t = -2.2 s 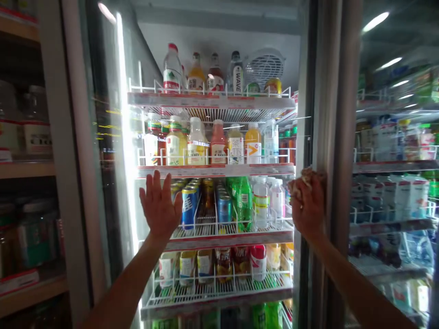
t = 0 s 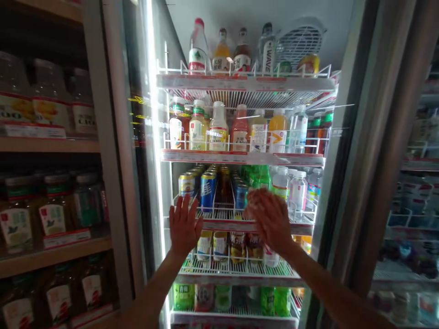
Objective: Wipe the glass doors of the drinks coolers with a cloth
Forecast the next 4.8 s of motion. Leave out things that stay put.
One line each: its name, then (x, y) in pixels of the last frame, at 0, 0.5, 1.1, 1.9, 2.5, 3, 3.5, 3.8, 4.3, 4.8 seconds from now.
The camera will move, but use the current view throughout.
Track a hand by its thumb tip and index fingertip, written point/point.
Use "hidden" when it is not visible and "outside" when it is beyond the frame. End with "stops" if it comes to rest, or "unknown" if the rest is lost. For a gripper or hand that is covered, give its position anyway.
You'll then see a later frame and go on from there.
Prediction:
crumpled beige cloth: (259, 201) (261, 194) (252, 206) (311, 192) (294, 234) (265, 213) (243, 180) (224, 224) (251, 187) (268, 175)
left hand: (200, 217)/(197, 200) (200, 216)/(197, 201) (201, 217)/(197, 201) (201, 216)/(197, 201) (201, 217)/(197, 201) (201, 218)/(197, 202) (198, 221)/(196, 206) (197, 223)/(197, 208) (194, 224)/(196, 209) (200, 214)/(197, 199)
right hand: (254, 229)/(245, 219) (258, 215)/(250, 202) (250, 225)/(242, 215) (299, 211)/(298, 196) (294, 243)/(285, 230) (264, 229)/(255, 220) (240, 206)/(232, 193) (228, 235)/(217, 226) (250, 207)/(241, 196) (261, 197)/(255, 183)

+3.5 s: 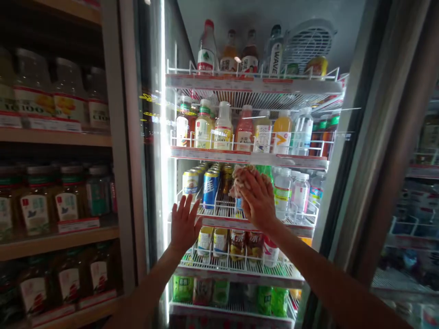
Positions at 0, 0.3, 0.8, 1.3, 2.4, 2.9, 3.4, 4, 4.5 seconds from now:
crumpled beige cloth: (245, 179) (224, 221) (252, 186) (270, 175) (299, 232) (246, 246) (216, 235) (171, 212) (216, 227)
left hand: (201, 216)/(199, 201) (199, 218)/(200, 203) (196, 219)/(199, 204) (202, 210)/(200, 195) (203, 210)/(200, 196) (198, 226)/(197, 211) (178, 243)/(185, 227) (151, 252)/(151, 232) (162, 242)/(160, 224)
right hand: (241, 204)/(234, 191) (228, 231)/(218, 222) (251, 206)/(242, 194) (262, 196)/(257, 182) (294, 240)/(288, 226) (250, 258)/(241, 254) (220, 249)/(209, 241) (177, 232)/(162, 219) (218, 243)/(207, 235)

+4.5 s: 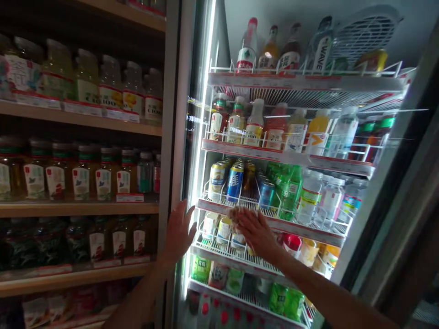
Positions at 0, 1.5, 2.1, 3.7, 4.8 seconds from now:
crumpled beige cloth: (241, 218) (346, 244) (366, 231) (382, 164) (377, 134)
left hand: (193, 222)/(194, 206) (213, 214)/(212, 198) (214, 214)/(211, 199) (232, 181)/(232, 164) (232, 167)/(232, 148)
right hand: (242, 232)/(233, 223) (334, 255)/(330, 238) (342, 243)/(353, 229) (347, 176)/(359, 158) (344, 147)/(351, 133)

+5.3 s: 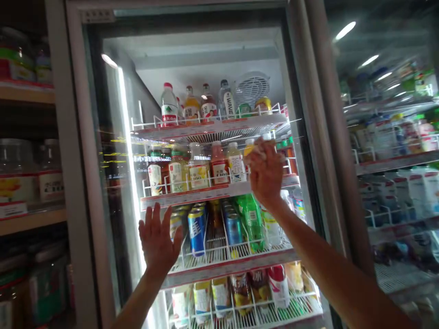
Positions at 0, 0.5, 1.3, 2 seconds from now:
crumpled beige cloth: (263, 154) (220, 174) (251, 141) (237, 192)
left hand: (179, 226)/(171, 208) (177, 226)/(170, 207) (153, 204)/(139, 188) (154, 205)/(138, 188)
right hand: (253, 171)/(249, 157) (224, 192)/(216, 180) (236, 159)/(232, 144) (242, 207)/(233, 194)

